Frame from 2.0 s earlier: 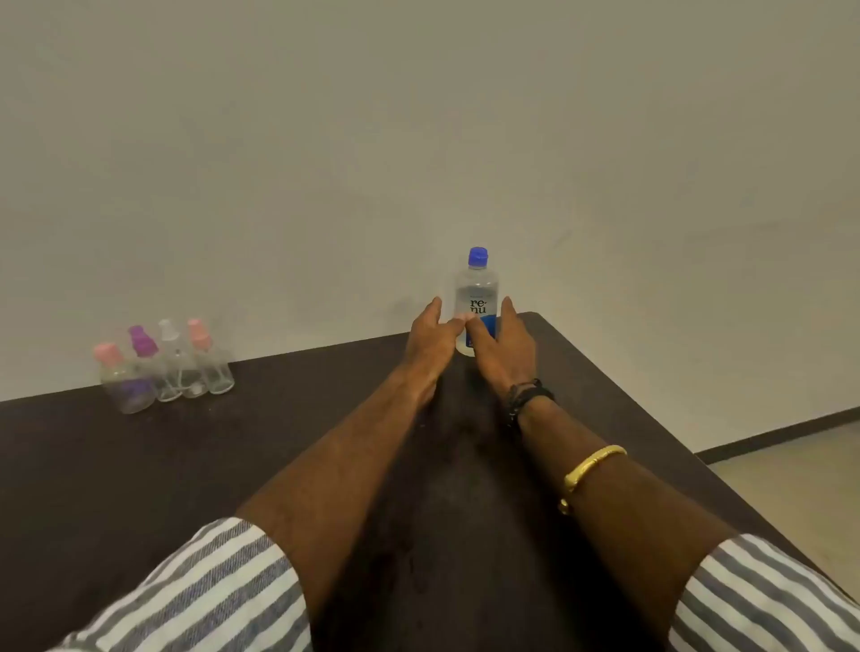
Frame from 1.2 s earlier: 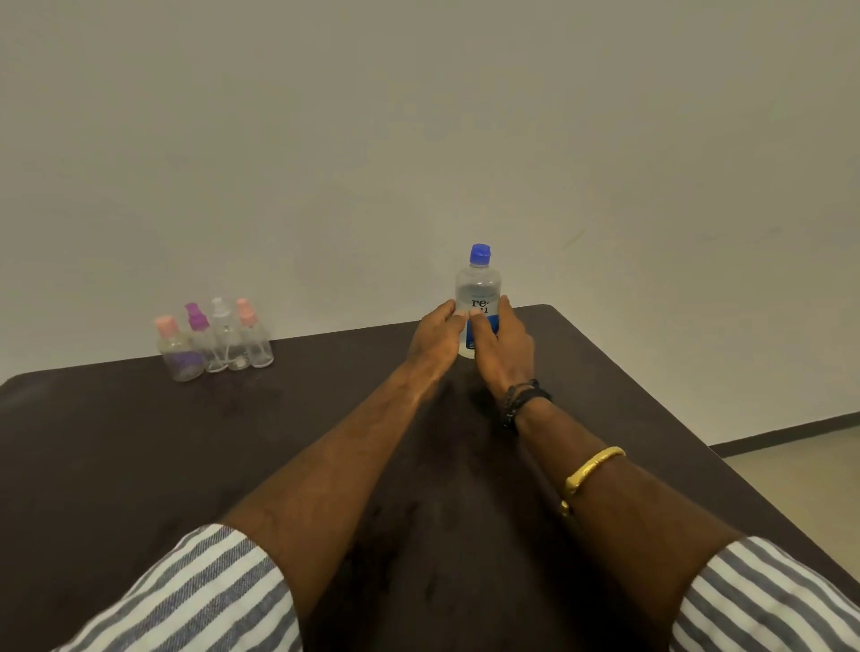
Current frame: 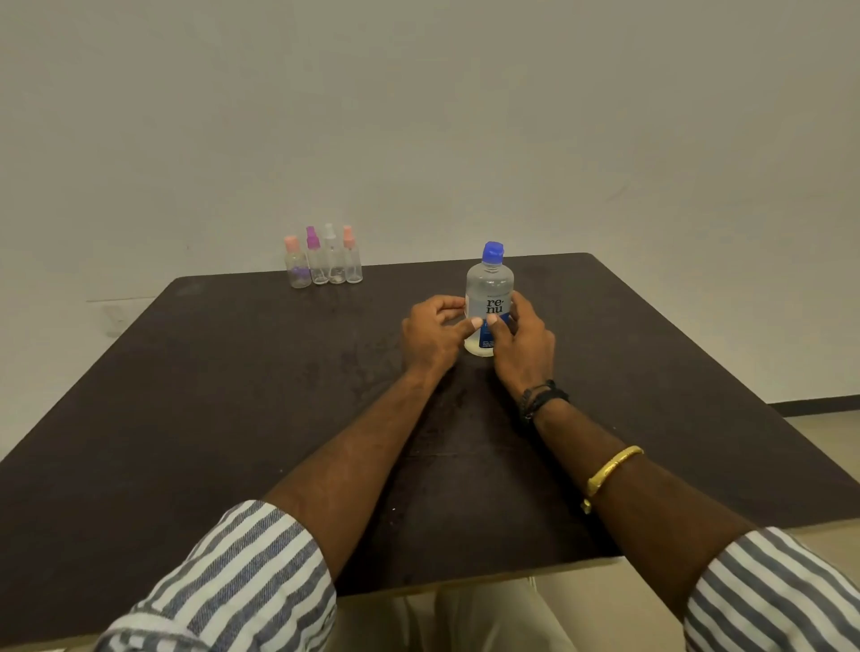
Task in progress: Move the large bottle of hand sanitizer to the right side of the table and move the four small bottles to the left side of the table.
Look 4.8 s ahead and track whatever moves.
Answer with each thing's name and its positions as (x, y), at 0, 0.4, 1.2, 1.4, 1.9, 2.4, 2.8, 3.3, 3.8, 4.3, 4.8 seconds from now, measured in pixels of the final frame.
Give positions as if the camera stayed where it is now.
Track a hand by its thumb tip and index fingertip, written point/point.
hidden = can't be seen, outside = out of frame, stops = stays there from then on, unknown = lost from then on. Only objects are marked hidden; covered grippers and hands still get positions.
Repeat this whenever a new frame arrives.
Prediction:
small clear bottle for pink sprayer: (352, 263) (352, 263) (352, 263) (352, 263) (352, 263) (353, 258) (350, 263) (351, 274) (326, 317) (297, 349) (299, 350)
pink spray cap with tube: (348, 237) (348, 237) (348, 237) (348, 237) (348, 237) (349, 236) (347, 240) (348, 248) (323, 287) (293, 320) (294, 321)
small bottle with white sprayer: (335, 257) (335, 257) (335, 257) (335, 257) (335, 257) (333, 254) (332, 257) (330, 265) (300, 311) (269, 343) (269, 343)
small bottle with purple sprayer: (317, 257) (317, 257) (317, 257) (317, 257) (317, 257) (316, 255) (315, 258) (311, 267) (279, 319) (247, 351) (248, 351)
small squat bottle with pink cap: (297, 263) (297, 263) (297, 263) (297, 263) (297, 263) (296, 260) (297, 265) (289, 274) (253, 330) (220, 365) (222, 369)
left hand: (481, 319)/(460, 304) (480, 314)/(462, 302) (369, 295)/(332, 250) (342, 294)/(306, 248) (314, 285)/(262, 245) (324, 266)/(300, 249) (323, 267)/(307, 256) (318, 278)/(300, 267) (288, 332)/(267, 315) (261, 366)/(235, 349) (265, 374)/(229, 351)
right hand: (493, 314)/(503, 294) (493, 315)/(508, 292) (379, 297)/(395, 241) (354, 296)/(369, 245) (337, 272)/(368, 246) (326, 266)/(352, 242) (331, 268)/(343, 253) (331, 279)/(344, 264) (301, 325)/(316, 301) (274, 362)/(287, 332) (277, 368)/(289, 332)

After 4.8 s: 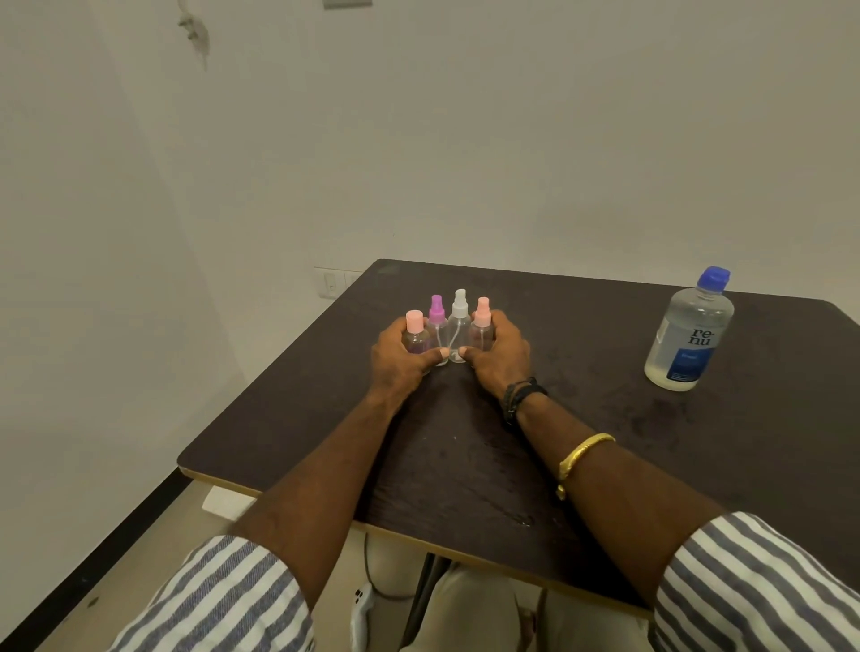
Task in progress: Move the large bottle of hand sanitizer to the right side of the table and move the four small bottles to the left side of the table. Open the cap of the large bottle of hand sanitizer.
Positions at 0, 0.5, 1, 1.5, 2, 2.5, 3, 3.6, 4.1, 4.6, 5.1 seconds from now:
large clear bottle with blue label: (689, 336) (689, 336) (689, 336) (689, 336) (689, 336) (701, 338) (717, 338) stops
blue bottle cap: (714, 278) (714, 278) (714, 278) (714, 278) (714, 278) (718, 279) (773, 291) (735, 376) (729, 387) stops
left hand: (449, 352)/(424, 326) (450, 346)/(405, 308) (475, 291)/(436, 260) (569, 282)/(551, 251) (669, 310)/(651, 275) (710, 317)/(694, 290) (710, 324)/(679, 288) (671, 354)/(635, 311) (672, 351)/(643, 314) (626, 320)/(622, 306) (524, 312)/(521, 305)
right hand: (460, 350)/(475, 320) (466, 347)/(494, 312) (491, 304)/(524, 288) (570, 281)/(589, 264) (679, 275)/(687, 266) (702, 279)/(729, 267) (748, 295)/(760, 275) (724, 372)/(727, 371) (759, 348)/(760, 336) (684, 309)/(679, 310) (554, 312)/(556, 312)

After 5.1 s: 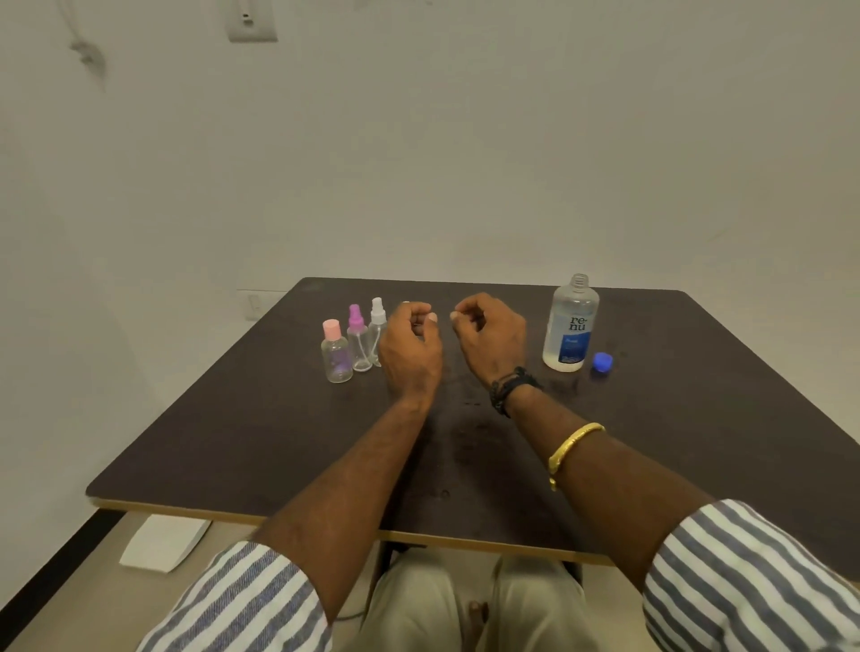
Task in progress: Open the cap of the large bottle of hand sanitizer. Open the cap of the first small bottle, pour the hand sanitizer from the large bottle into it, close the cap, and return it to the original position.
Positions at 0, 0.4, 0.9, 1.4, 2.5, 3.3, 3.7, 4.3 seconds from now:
small clear bottle for pink sprayer: (409, 343) (409, 341) (410, 341) (430, 345) (435, 345) (440, 345) (462, 345) (481, 350)
pink spray cap with tube: (406, 314) (405, 315) (416, 312) (431, 311) (440, 314) (491, 297) (525, 333) (531, 371)
left hand: (430, 313)/(428, 308) (397, 323)/(396, 315) (419, 332)/(404, 320) (439, 335)/(430, 332) (444, 341)/(436, 328) (455, 344)/(436, 328) (476, 345)/(459, 332) (497, 350)/(479, 334)
right hand: (456, 311)/(459, 311) (406, 319)/(409, 289) (413, 317)/(419, 302) (422, 318)/(430, 301) (433, 322)/(438, 288) (488, 294)/(492, 266) (514, 330)/(519, 313) (519, 374)/(523, 365)

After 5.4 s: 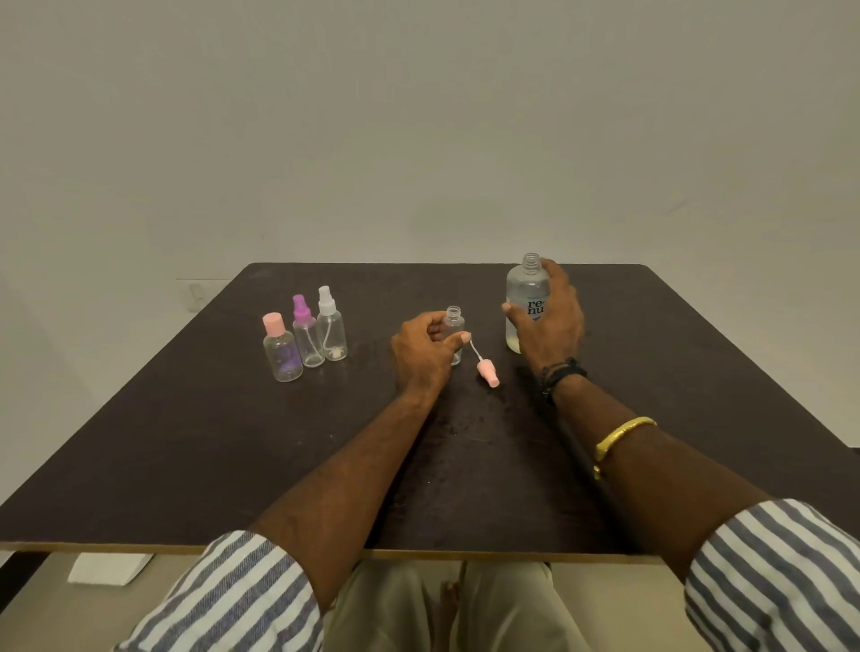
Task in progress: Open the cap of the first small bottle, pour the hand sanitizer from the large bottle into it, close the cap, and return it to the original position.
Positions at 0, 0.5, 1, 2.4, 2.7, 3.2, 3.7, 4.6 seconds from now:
large clear bottle with blue label: (527, 305) (504, 308) (504, 303) (521, 294) (522, 293) stops
right hand: (506, 304)/(544, 265) (491, 328)/(497, 276) (499, 320)/(488, 278) (525, 317)/(491, 277) (526, 316)/(490, 276) (529, 315)/(492, 275) stops

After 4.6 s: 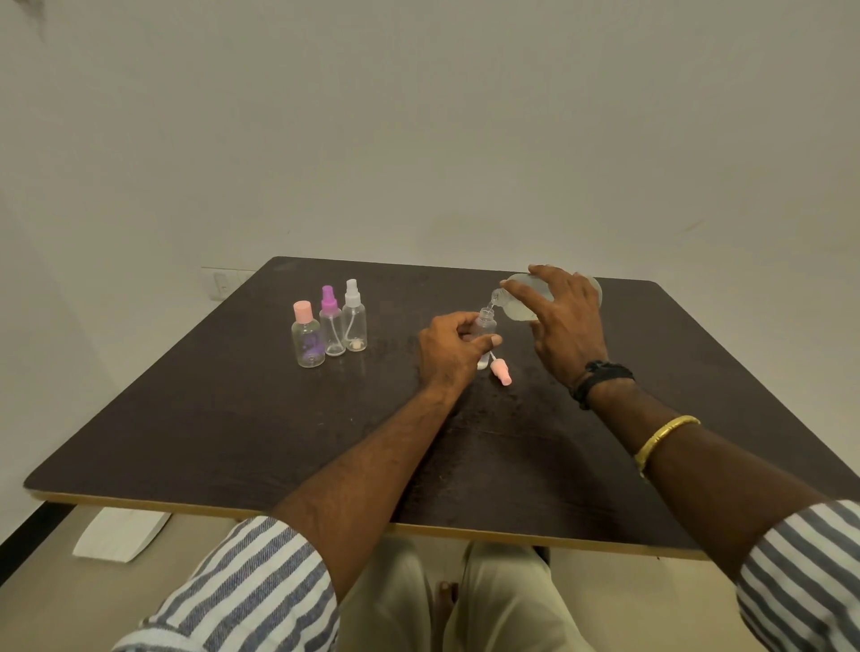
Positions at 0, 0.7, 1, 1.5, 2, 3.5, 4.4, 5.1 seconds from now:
small clear bottle for pink sprayer: (484, 336) (485, 337) (483, 337) (483, 338) (484, 338) (467, 337) (468, 343) (469, 343)
pink spray cap with tube: (500, 371) (500, 371) (500, 371) (500, 371) (500, 371) (500, 371) (495, 362) (512, 280)
left hand: (500, 337)/(483, 317) (501, 338)/(485, 319) (499, 339)/(483, 319) (498, 338)/(481, 320) (498, 338)/(483, 319) (482, 337)/(464, 320) (485, 344)/(465, 325) (485, 344)/(465, 324)
right hand: (549, 321)/(513, 279) (548, 322)/(516, 283) (545, 324)/(515, 285) (545, 322)/(512, 284) (539, 327)/(512, 286) (519, 308)/(574, 266) (488, 361)/(498, 348) (518, 273)/(510, 277)

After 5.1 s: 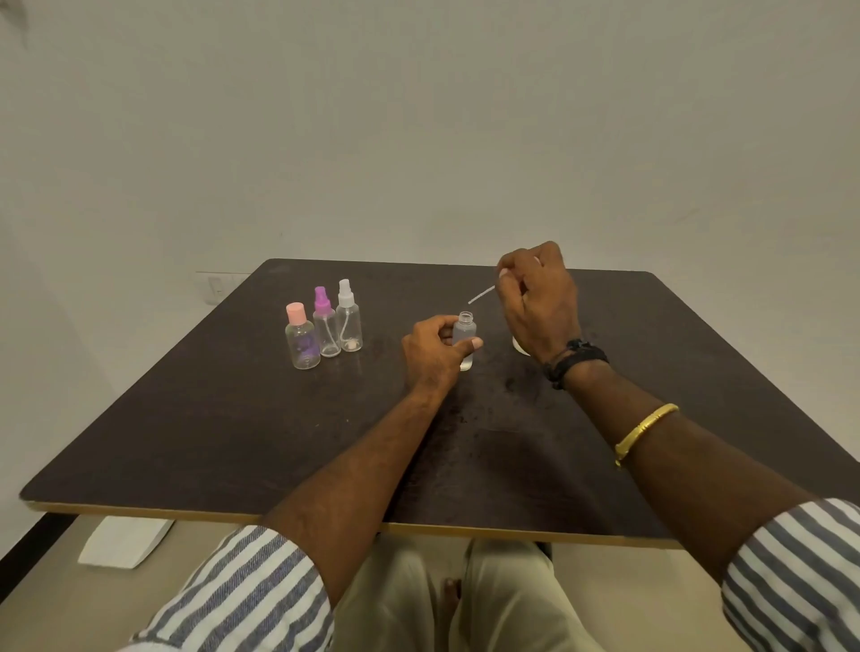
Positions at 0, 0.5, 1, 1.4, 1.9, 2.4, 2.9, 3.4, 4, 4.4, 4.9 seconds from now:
small clear bottle for pink sprayer: (465, 340) (465, 341) (463, 343) (462, 343) (463, 344) (463, 345) (463, 345) (463, 345) (455, 341) (421, 317) (408, 318)
pink spray cap with tube: (504, 276) (473, 303) (464, 309) (463, 309) (464, 310) (464, 311) (464, 311) (464, 311) (455, 306) (423, 283) (406, 285)
left hand: (480, 340)/(460, 321) (483, 338)/(465, 323) (478, 340)/(463, 327) (472, 340)/(462, 328) (473, 340)/(461, 329) (474, 340)/(462, 327) (477, 339)/(464, 325) (478, 338)/(462, 326) (468, 335)/(455, 317) (415, 323)/(393, 301) (394, 323)/(377, 306)
right hand: (510, 268)/(503, 272) (468, 307)/(466, 290) (460, 311)/(460, 301) (454, 319)/(448, 288) (456, 317)/(452, 286) (458, 316)/(455, 288) (459, 318)/(464, 284) (460, 317)/(471, 285) (452, 314)/(466, 287) (422, 283)/(431, 270) (407, 279)/(414, 275)

